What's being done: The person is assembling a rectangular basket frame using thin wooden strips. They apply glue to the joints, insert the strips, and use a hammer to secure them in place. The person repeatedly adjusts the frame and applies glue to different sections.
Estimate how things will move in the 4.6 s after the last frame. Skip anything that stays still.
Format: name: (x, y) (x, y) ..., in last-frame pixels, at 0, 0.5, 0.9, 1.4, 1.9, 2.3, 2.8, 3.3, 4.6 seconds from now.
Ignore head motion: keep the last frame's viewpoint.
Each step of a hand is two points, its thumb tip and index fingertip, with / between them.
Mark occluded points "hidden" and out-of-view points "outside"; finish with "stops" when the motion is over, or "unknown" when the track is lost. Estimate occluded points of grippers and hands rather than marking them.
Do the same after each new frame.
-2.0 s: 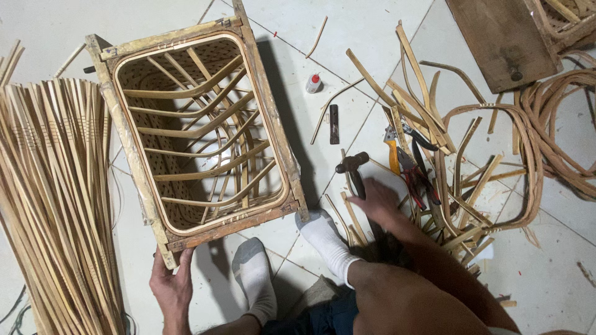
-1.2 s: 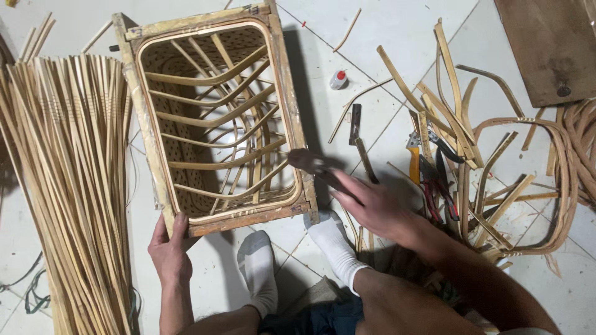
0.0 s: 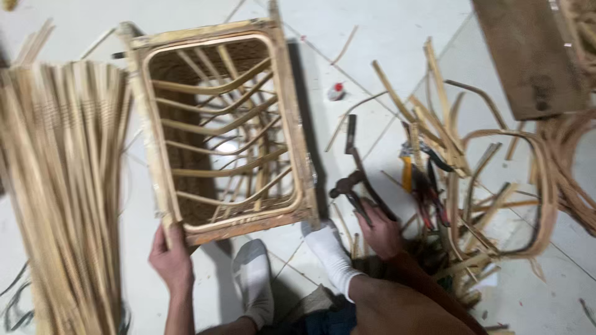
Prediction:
small glue bottle with red nozzle: (336, 91) (336, 91) (353, 116) (315, 139) (312, 139) (310, 135) (310, 126) (300, 97) (333, 123)
left hand: (174, 226)/(170, 216) (169, 227)/(168, 216) (196, 231)/(164, 212) (187, 226)/(151, 212) (190, 227)/(157, 213) (191, 230)/(160, 214) (191, 232)/(161, 217) (185, 230)/(156, 214) (223, 241)/(185, 221)
right hand: (359, 215)/(364, 200) (345, 120)/(362, 99) (345, 125)/(345, 113) (322, 129)/(307, 127) (317, 124)/(303, 125) (311, 131)/(302, 128) (309, 122)/(300, 117) (301, 92)/(292, 86) (329, 130)/(333, 114)

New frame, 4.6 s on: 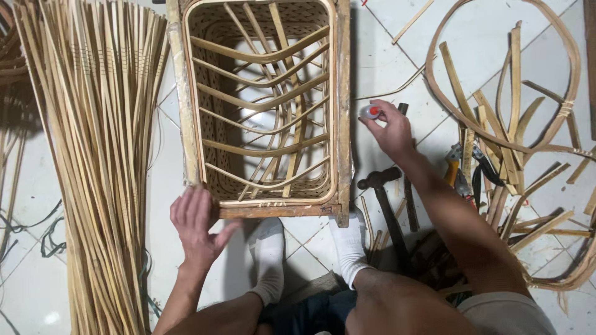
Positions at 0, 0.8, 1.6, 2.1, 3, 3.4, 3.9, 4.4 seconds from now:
rectangular woven basket in wooden frame: (263, 102) (273, 101) (276, 109) stops
rattan hoop: (503, 73) (549, 65) (238, 82) (214, 64) (217, 129) (237, 134) (142, 127) (149, 150)
dark-bladed knife: hidden hidden hidden (498, 230) (363, 246) (382, 244) (344, 274) (358, 273)
left hand: (238, 217)/(204, 190) (243, 216)/(221, 183) (267, 181)/(265, 166) (285, 197)/(283, 181) (262, 209)/(264, 197) (258, 228)/(261, 213) (267, 256)/(272, 223) (268, 259)/(272, 233)
right hand: (364, 120)/(372, 103) (480, 138)/(477, 138) (459, 190)/(461, 186) (483, 220)/(485, 198) (315, 192)/(293, 184) (333, 197)/(317, 186) (312, 251)/(289, 230) (327, 249)/(302, 237)

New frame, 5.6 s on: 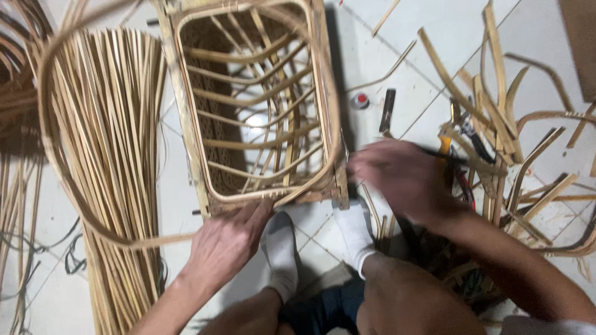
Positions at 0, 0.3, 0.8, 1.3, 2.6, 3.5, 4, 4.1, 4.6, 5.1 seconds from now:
rectangular woven basket in wooden frame: (253, 100) (253, 100) (253, 100) (253, 100) (258, 120) (260, 120) (248, 102) (251, 102) (252, 106) (251, 109)
small glue bottle with red nozzle: (359, 101) (359, 101) (359, 101) (359, 101) (359, 101) (359, 101) (377, 111) (373, 137) (347, 192) (344, 194)
rattan hoop: (188, 116) (164, 116) (119, 172) (122, 153) stops
dark-bladed knife: (442, 156) (456, 162) stops
thin rattan sliver: hidden hidden (336, 169) (307, 197) (313, 193) hidden hidden hidden hidden hidden
left hand: (255, 221)/(265, 194) (232, 230)/(246, 207) (176, 207)/(173, 198) (262, 232)/(260, 219) (293, 229)/(298, 211) (307, 232)/(301, 220) (309, 236)/(311, 216) stops
right hand: (366, 177)/(365, 172) (327, 172)/(319, 180) (348, 176)/(343, 164) (317, 204)/(314, 198) (325, 196)/(321, 193) (370, 147)/(368, 138) (364, 117)/(373, 103) (370, 147)/(375, 131) (359, 207)/(352, 179) (358, 207)/(350, 184)

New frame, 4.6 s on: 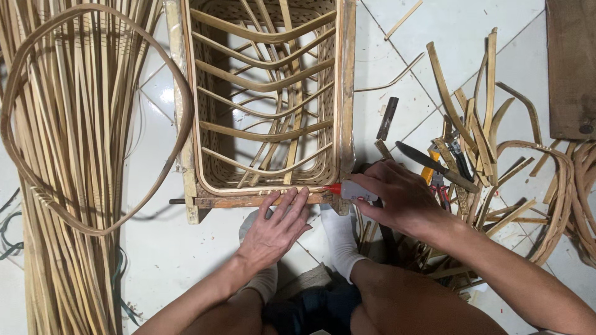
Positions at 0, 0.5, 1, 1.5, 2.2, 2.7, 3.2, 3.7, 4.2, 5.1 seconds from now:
rectangular woven basket in wooden frame: (266, 88) (265, 91) (270, 89) (267, 87) (278, 76) (284, 78) (278, 82) (280, 91) (280, 98) (285, 98)
small glue bottle with red nozzle: (352, 191) (352, 192) (353, 193) (341, 191) (410, 114) stops
dark-bladed knife: (438, 167) (438, 167) (438, 167) (438, 167) (438, 167) (438, 167) (438, 167) (438, 167) (438, 167) (477, 168)
left hand: (303, 228)/(304, 208) (300, 228)/(303, 210) (299, 226)/(307, 206) (304, 228)/(304, 206) (302, 220)/(294, 208) (303, 222)/(297, 207) (302, 222)/(295, 208) (305, 221)/(303, 201) (285, 219)/(303, 192) (295, 213)/(304, 189)
right hand: (358, 205)/(354, 178) (358, 206)/(353, 182) (358, 212)/(355, 187) (345, 210)/(343, 181) (399, 118)/(411, 108) (351, 185)/(346, 178) (314, 187)/(316, 191) (311, 189)/(314, 193) (322, 181)/(319, 182) (476, 186)/(477, 166)

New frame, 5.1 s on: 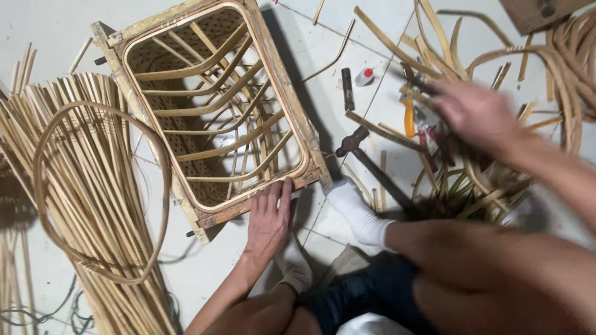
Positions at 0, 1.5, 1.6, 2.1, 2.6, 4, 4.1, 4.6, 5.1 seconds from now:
rectangular woven basket in wooden frame: (212, 110) (222, 99) (220, 100) (219, 99) (226, 103) stops
dark-bladed knife: (424, 86) (300, 200) (304, 201) (303, 194) (379, 172) (413, 137) (407, 132) stops
left hand: (292, 203)/(286, 178) (280, 207)/(283, 188) (282, 206)/(282, 187) (286, 208)/(281, 185) (286, 197)/(285, 179) (266, 208)/(274, 203) (275, 211)/(283, 206) (225, 233)/(225, 237) (267, 229)/(262, 220)
right hand: (436, 103)/(428, 84) (303, 215)/(300, 188) (311, 217)/(307, 189) (310, 209)/(307, 184) (370, 169)/(388, 142) (399, 139)/(404, 127) (357, 160)/(352, 155) (312, 181)/(307, 177) (291, 176)/(287, 170)

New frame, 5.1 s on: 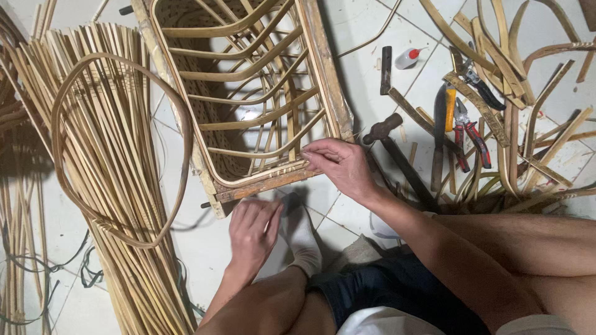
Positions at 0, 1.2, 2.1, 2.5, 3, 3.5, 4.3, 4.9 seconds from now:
left hand: (279, 209)/(275, 198) (304, 185)/(295, 160) (293, 187)/(295, 159) (297, 185)/(294, 159) (296, 188)/(295, 160) (304, 187)/(295, 161) (299, 189)/(301, 163) (298, 187)/(301, 159)
right hand: (309, 158)/(305, 151) (320, 157)/(322, 153) (321, 157)/(315, 151) (320, 160)/(316, 154) (318, 152)/(319, 154) (314, 155)/(321, 158) (312, 160)/(327, 158) (332, 139)/(332, 146)

